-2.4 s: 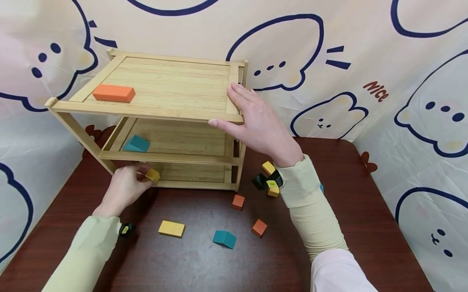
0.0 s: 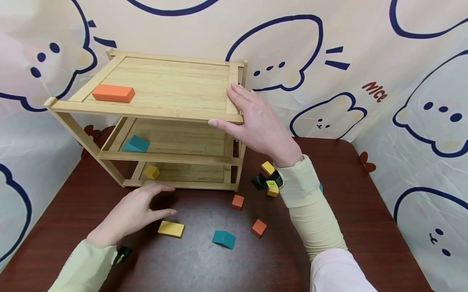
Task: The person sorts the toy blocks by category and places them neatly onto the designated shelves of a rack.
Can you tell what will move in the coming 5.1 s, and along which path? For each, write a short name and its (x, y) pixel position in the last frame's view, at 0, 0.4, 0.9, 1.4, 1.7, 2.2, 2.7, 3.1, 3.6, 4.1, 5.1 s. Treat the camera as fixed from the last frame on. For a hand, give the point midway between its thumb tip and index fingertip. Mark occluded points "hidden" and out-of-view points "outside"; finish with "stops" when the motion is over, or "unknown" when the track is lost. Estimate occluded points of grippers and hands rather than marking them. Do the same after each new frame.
long yellow rectangular block: (171, 229) (171, 229) (173, 229) (173, 229) (173, 228) (175, 223) (175, 214) (175, 209) (174, 205) (173, 200) (167, 188)
left hand: (171, 200) (176, 218) (175, 229) (171, 232) (170, 231) (174, 226) (176, 217) (176, 210) (175, 206) (175, 201) (169, 190)

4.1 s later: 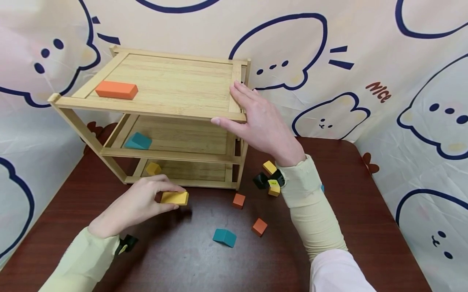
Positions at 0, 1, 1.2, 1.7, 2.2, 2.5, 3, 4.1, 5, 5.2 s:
long yellow rectangular block: (175, 198) (169, 186) (168, 182) (170, 174) (164, 156) (162, 141) (160, 116) (162, 91) (164, 95) (164, 95)
left hand: (177, 199) (171, 187) (170, 184) (170, 177) (163, 158) (161, 145) (159, 120) (167, 92) stops

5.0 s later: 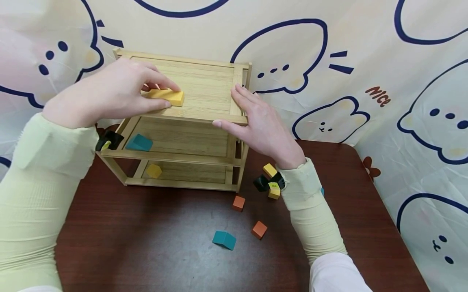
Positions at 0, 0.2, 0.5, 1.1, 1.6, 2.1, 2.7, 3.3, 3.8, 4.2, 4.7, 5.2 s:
left hand: (168, 96) (168, 95) (164, 88) (128, 89) (99, 86) (99, 87) (106, 90) stops
right hand: (219, 104) (219, 105) (220, 104) (220, 104) (219, 104) (219, 105) (219, 104) (227, 106) (241, 111) (250, 123) (245, 152) (240, 188)

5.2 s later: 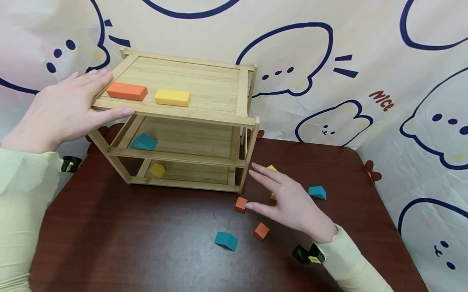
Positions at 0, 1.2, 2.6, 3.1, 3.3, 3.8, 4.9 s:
small orange cube: (241, 204) (241, 204) (234, 206) (226, 205) (221, 206) (207, 206) (191, 200)
right hand: (244, 188) (239, 204) (231, 206) (222, 206) (217, 207) (203, 209) (187, 204)

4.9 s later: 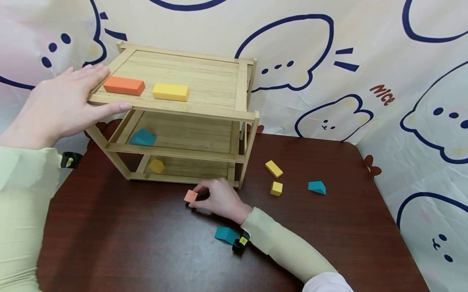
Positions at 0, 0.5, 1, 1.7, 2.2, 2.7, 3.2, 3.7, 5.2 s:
small orange cube: (191, 196) (182, 192) (177, 183) (175, 175) (172, 170) (174, 166) stops
right hand: (187, 200) (178, 196) (174, 185) (172, 177) (168, 173) (169, 169) (170, 169) (170, 168) (195, 185)

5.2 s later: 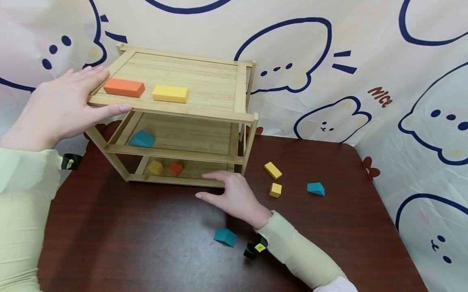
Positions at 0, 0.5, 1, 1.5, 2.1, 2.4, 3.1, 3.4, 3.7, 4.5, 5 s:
teal triangular block: (225, 237) (225, 237) (225, 237) (225, 237) (226, 236) (226, 236) (222, 236) (221, 233) (221, 231) (218, 218) (218, 215)
right hand: (194, 186) (212, 191) (215, 214) (214, 237) (217, 237) (217, 238) (215, 237) (215, 235) (215, 231) (213, 217) (212, 215)

